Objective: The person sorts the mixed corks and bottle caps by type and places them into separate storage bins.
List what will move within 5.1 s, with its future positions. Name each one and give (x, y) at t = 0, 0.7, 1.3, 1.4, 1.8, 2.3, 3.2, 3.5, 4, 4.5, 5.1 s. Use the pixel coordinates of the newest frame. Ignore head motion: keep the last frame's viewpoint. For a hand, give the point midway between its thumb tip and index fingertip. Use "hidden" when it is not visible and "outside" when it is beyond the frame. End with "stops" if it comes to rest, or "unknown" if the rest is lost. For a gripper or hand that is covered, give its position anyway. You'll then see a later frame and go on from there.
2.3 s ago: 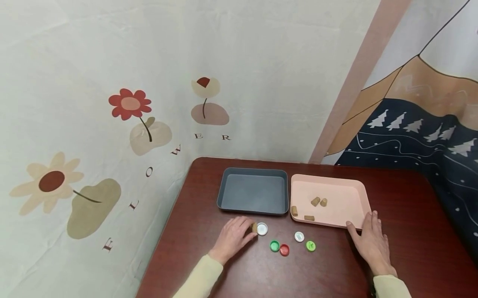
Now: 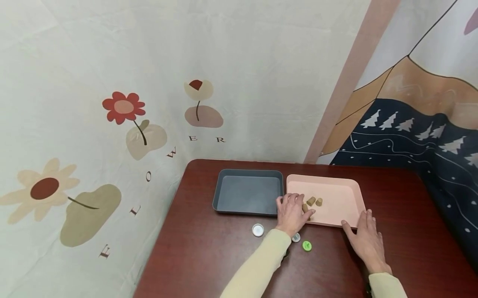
left hand: (302, 203) (272, 199) (236, 199) (230, 198) (213, 198) stops

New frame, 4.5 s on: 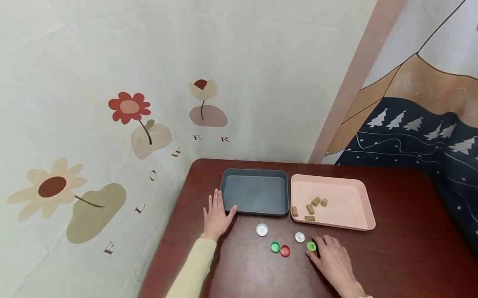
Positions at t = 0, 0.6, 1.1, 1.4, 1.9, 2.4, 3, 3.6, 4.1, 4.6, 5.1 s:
lime green bottle cap: (311, 246) (312, 245) (306, 234) (300, 223) (274, 204) (268, 195) stops
right hand: (305, 247) (306, 248) (301, 236) (294, 225) (269, 206) (261, 197) (267, 198) (278, 231) (277, 250) stops

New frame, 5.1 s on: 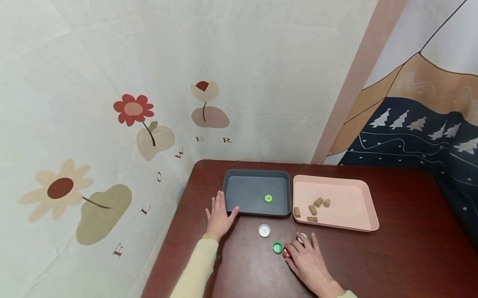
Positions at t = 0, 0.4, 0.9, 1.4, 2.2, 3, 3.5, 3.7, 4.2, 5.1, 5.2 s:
red bottle cap: (287, 252) (288, 249) (287, 240) (282, 226) (273, 207) stops
right hand: (280, 254) (281, 251) (280, 243) (275, 228) (267, 209) (266, 203) (267, 204) (268, 206) (272, 212) (286, 227) (288, 229)

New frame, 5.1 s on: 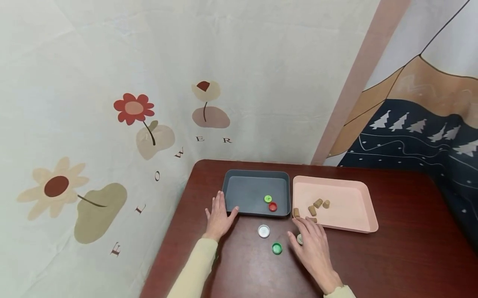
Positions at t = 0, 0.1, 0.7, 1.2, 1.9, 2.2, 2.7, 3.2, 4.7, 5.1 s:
white printed bottle cap: (300, 239) (300, 239) (300, 239) (302, 239) (302, 240) (301, 239) (298, 232) (300, 231) (283, 212) (290, 219)
right hand: (285, 227) (288, 229) (294, 238) (295, 240) (296, 243) (297, 242) (293, 234) (293, 231) (273, 207) (279, 224)

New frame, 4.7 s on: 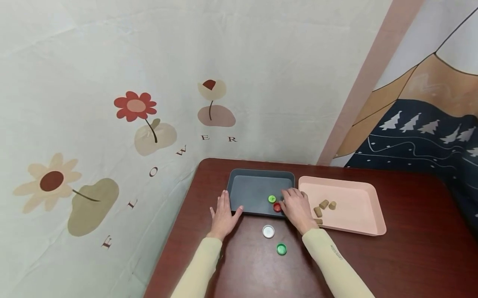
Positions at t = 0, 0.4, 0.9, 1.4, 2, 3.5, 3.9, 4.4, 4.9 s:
dark green bottle cap: (282, 249) (282, 249) (282, 249) (282, 249) (286, 255) (288, 235) (282, 219) (268, 208) (264, 207)
right hand: (275, 197) (279, 213) (276, 233) (276, 249) (276, 255) (280, 236) (274, 220) (260, 209) (257, 208)

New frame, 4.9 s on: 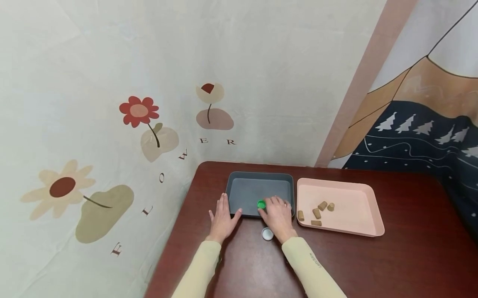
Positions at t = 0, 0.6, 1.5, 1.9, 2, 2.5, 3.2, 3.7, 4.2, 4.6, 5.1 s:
right hand: (255, 206) (271, 206) (310, 225) (296, 223) (294, 223) (285, 223) stops

